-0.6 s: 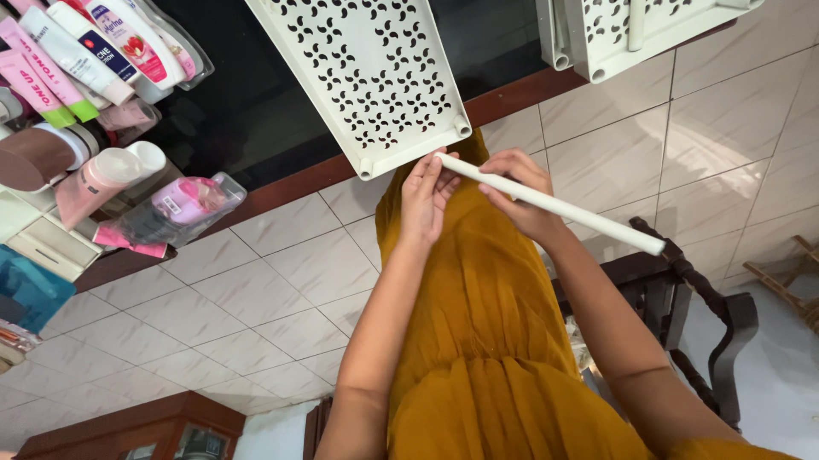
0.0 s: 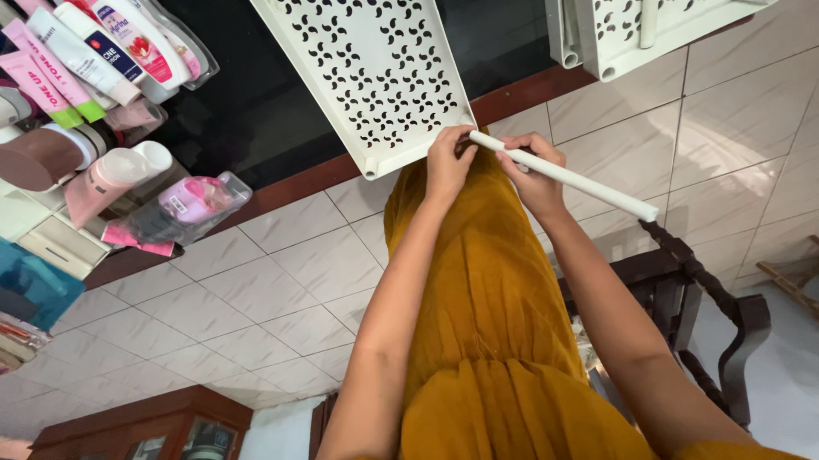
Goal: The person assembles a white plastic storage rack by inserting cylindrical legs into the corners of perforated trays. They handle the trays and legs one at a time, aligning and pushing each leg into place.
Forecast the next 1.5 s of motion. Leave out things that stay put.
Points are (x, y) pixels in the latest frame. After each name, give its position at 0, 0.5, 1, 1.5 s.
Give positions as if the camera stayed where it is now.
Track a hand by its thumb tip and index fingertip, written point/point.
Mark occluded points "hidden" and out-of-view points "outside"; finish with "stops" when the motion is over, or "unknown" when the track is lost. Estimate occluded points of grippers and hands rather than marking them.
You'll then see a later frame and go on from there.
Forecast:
white plastic cylindrical leg: (563, 174) (519, 179) (493, 183) (483, 184)
left hand: (472, 145)/(471, 126) (468, 137)/(468, 121) (464, 139)/(467, 120) (455, 146)/(462, 126)
right hand: (499, 151)/(508, 147) (480, 151)/(486, 143) (476, 148)/(476, 136) (485, 152)/(478, 136)

